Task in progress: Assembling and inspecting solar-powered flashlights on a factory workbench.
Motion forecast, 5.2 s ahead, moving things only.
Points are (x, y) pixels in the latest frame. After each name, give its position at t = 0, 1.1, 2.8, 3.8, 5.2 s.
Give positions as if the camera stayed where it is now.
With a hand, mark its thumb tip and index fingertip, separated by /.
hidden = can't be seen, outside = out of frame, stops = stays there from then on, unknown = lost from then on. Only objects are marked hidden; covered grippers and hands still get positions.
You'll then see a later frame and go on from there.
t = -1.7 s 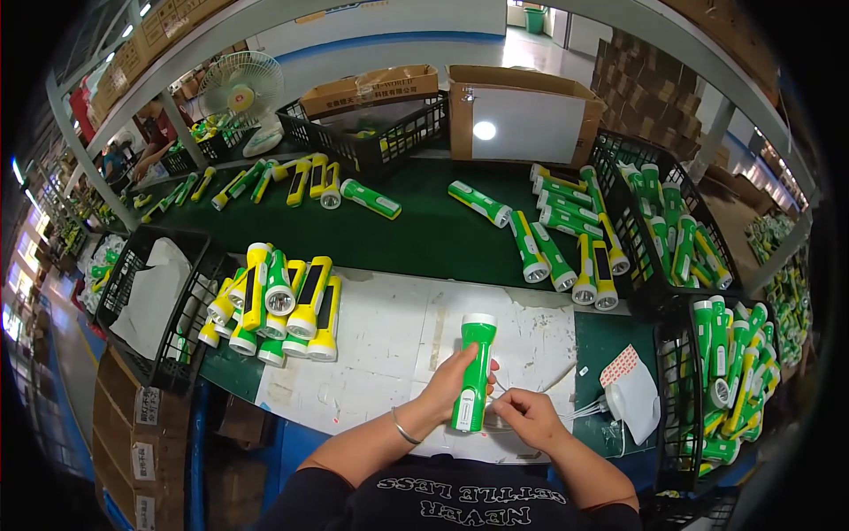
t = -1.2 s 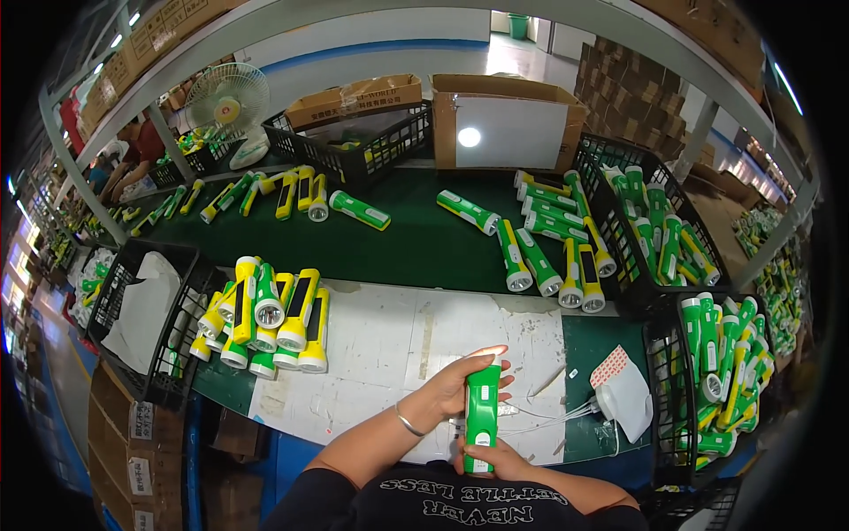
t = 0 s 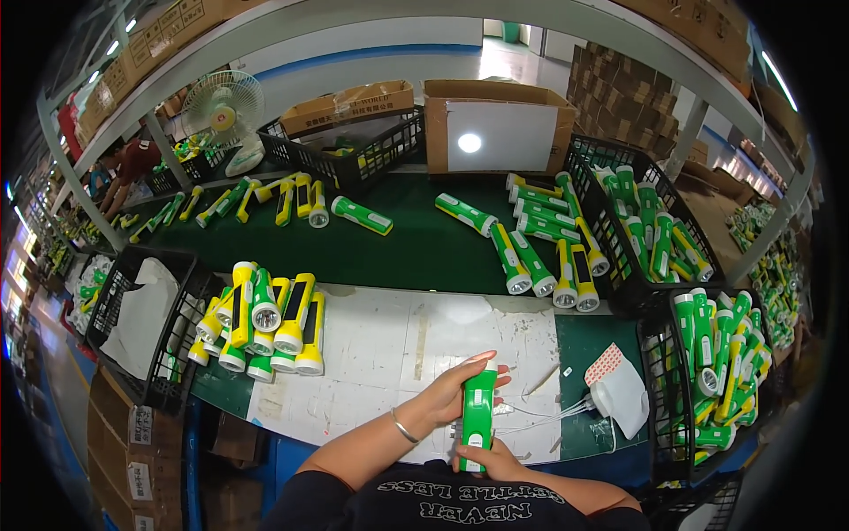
green and yellow solar flashlight: (478, 414) (442, 361) (466, 377) (472, 358) (474, 377)
thin white charging cable: (525, 412) (525, 412) (504, 392) (500, 384) (507, 386)
left hand: (484, 365)/(497, 360) (408, 327)/(448, 337) (470, 399)/(461, 369) (461, 383)/(457, 344) (474, 357)/(484, 365)
right hand: (457, 447)/(454, 458) (463, 465)/(478, 457) (490, 378)/(491, 384) (510, 367)/(514, 350) (465, 433)/(464, 436)

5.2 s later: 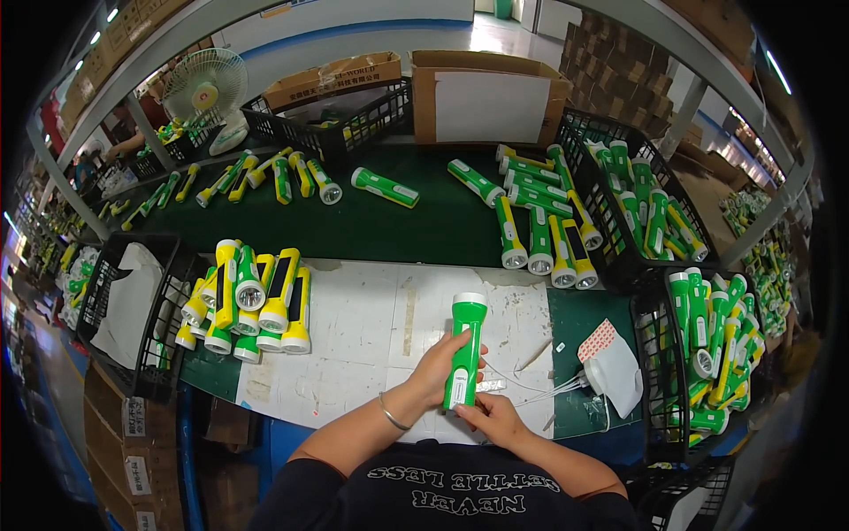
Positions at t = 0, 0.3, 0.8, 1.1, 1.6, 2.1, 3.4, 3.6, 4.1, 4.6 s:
green and yellow solar flashlight: (464, 353) (535, 296) (640, 202) (627, 168) (602, 173) (615, 195) hidden hidden hidden hidden
cardboard box with white paper sheet: (488, 102) (488, 102) (488, 102) (488, 102) (488, 102) (488, 102) (488, 102) (488, 102) (483, 98) (472, 95)
left hand: (465, 332)/(474, 340) (430, 319)/(459, 312) (433, 322)/(453, 307) (412, 305)/(431, 292) (416, 304)/(428, 292) (424, 310)/(439, 300) (422, 312)/(439, 301) (420, 313)/(434, 302) (441, 333)/(452, 320) (441, 333)/(456, 322)
right hand: (456, 411)/(456, 414) (528, 358)/(533, 351) (631, 244)/(666, 217) (618, 207)/(662, 193) (620, 176)/(636, 166) (615, 200)/(616, 205) (616, 191)/(623, 203) (607, 168)/(619, 168) (473, 88)/(485, 65) (444, 83)/(460, 64)

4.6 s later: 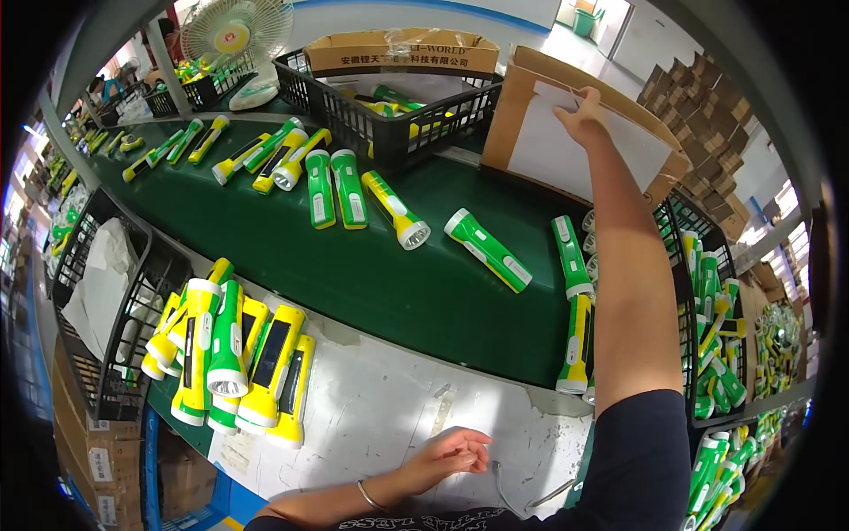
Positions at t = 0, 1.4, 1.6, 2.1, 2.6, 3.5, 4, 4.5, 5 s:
green and yellow solar flashlight: (577, 344) (471, 451) (468, 451) (469, 454) (471, 447) (475, 467) (459, 457) (487, 453) (492, 450)
green and yellow solar flashlight: (572, 256) (603, 379) (603, 354) (606, 343) stops
cardboard box with white paper sheet: (584, 135) (595, 156) stops
thin white charging cable: (507, 496) (507, 496) (507, 496) (520, 500) (505, 508) (505, 508) (520, 489) (527, 502) (522, 508)
left hand: (470, 460)/(489, 444) (491, 460)/(507, 463) (487, 462)/(505, 465) (491, 459)/(499, 465) (477, 465)/(497, 461) (451, 508)/(469, 481) (460, 512)/(460, 469) (486, 509)/(486, 465) (482, 493)/(489, 461)
right hand: (559, 109)/(584, 92) (542, 423)/(557, 393) (551, 416)/(565, 392) (521, 506)/(517, 503) outside (520, 526)/(535, 480) (501, 483)/(518, 459) (513, 493)/(511, 491) (509, 493)/(508, 498)

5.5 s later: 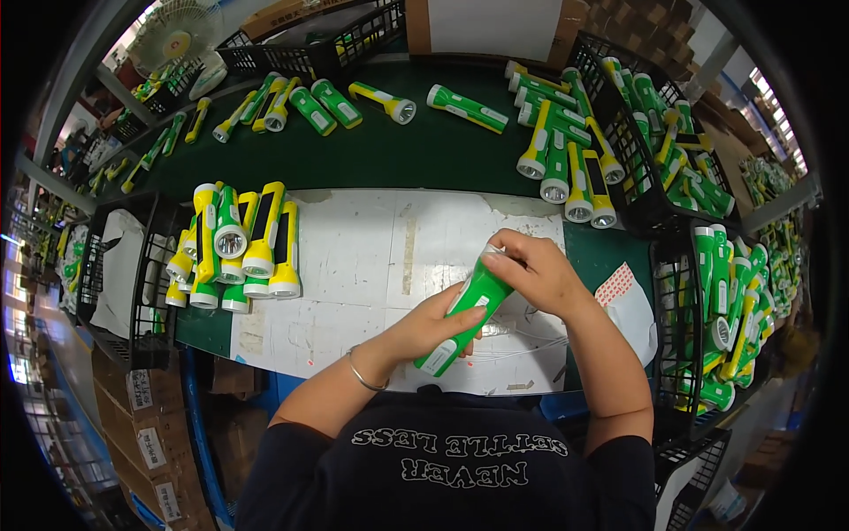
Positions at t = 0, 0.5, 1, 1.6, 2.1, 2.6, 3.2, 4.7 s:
green and yellow solar flashlight: (464, 313) (468, 309) (458, 292) (647, 145) hidden hidden hidden hidden
green and yellow solar flashlight: (577, 183) (577, 183) (577, 183) (577, 183) (579, 178) (511, 295) (457, 292) (478, 322)
thin white charging cable: (525, 335) (525, 335) (500, 326) (506, 326) (506, 326) (506, 326) (512, 306) (527, 335)
left hand: (478, 313)/(488, 311) (476, 301)/(483, 306) (457, 267)/(473, 283) (426, 251)/(450, 241) (447, 262)/(468, 252) (509, 328)/(504, 277) (454, 262)/(473, 274) (497, 265)/(503, 253)
right hand: (492, 259)/(493, 260) (493, 238)/(489, 258) (490, 318)/(484, 329) (627, 193)/(635, 203) (570, 206)/(589, 184) (522, 248)/(527, 253) (511, 297)/(503, 309) (454, 366)/(453, 374)

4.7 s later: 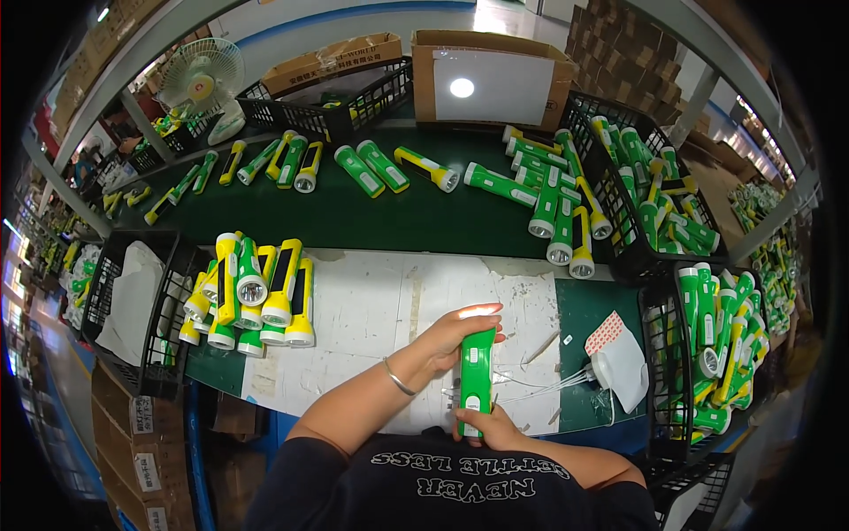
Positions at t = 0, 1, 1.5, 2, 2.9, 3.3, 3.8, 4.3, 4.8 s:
green and yellow solar flashlight: (476, 372) (467, 334) (442, 319) (469, 331) (442, 336) (450, 328) (469, 330) (463, 325) (510, 288)
thin white charging cable: (521, 382) (521, 382) (521, 382) (521, 382) (482, 344) (491, 339) (516, 351) (501, 340) (486, 366)
left hand: (493, 321)/(499, 310) (466, 313)/(473, 308) (422, 292)/(448, 292) (473, 350)/(466, 321) (452, 361)/(439, 332) (456, 356)/(444, 331) (467, 362)/(454, 325) (458, 352)/(451, 317) (483, 327)/(470, 281)
right hand: (454, 412)/(454, 420) (488, 364)/(494, 362) (455, 392)/(481, 387) (492, 329)/(497, 300) (471, 345)/(477, 333) (486, 335)/(484, 331) (490, 338)/(490, 342) (484, 333)/(484, 336) (503, 351)/(507, 322)

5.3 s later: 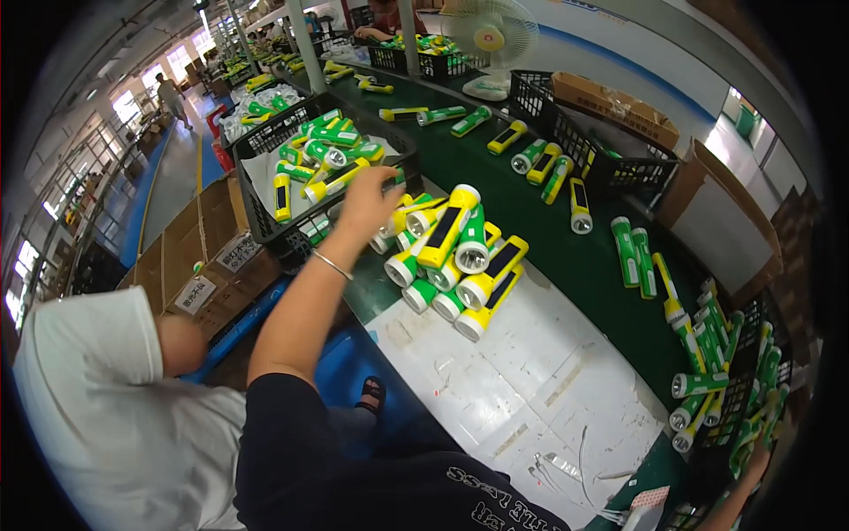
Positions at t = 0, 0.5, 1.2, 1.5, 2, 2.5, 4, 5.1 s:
green and yellow solar flashlight: hidden hidden hidden hidden (327, 151) (579, 406) (555, 424) (739, 257)
thin white charging cable: (582, 466) (582, 466) (582, 466) (582, 466) (582, 466) (582, 466) (596, 443) (575, 450)
left hand: (397, 191)/(393, 175) (343, 208)/(342, 192) (323, 224)/(313, 228) (304, 238)/(294, 241) (302, 171)/(333, 170) (562, 425)/(590, 388) (574, 401)/(578, 421) (571, 393)/(579, 375)
right hand: (761, 437)/(761, 438) (755, 418)/(760, 424) (743, 415)/(751, 416) (734, 400)/(743, 395) (693, 380)/(700, 370) (583, 438)/(618, 397) (595, 437)/(605, 422) (739, 267)/(726, 282)

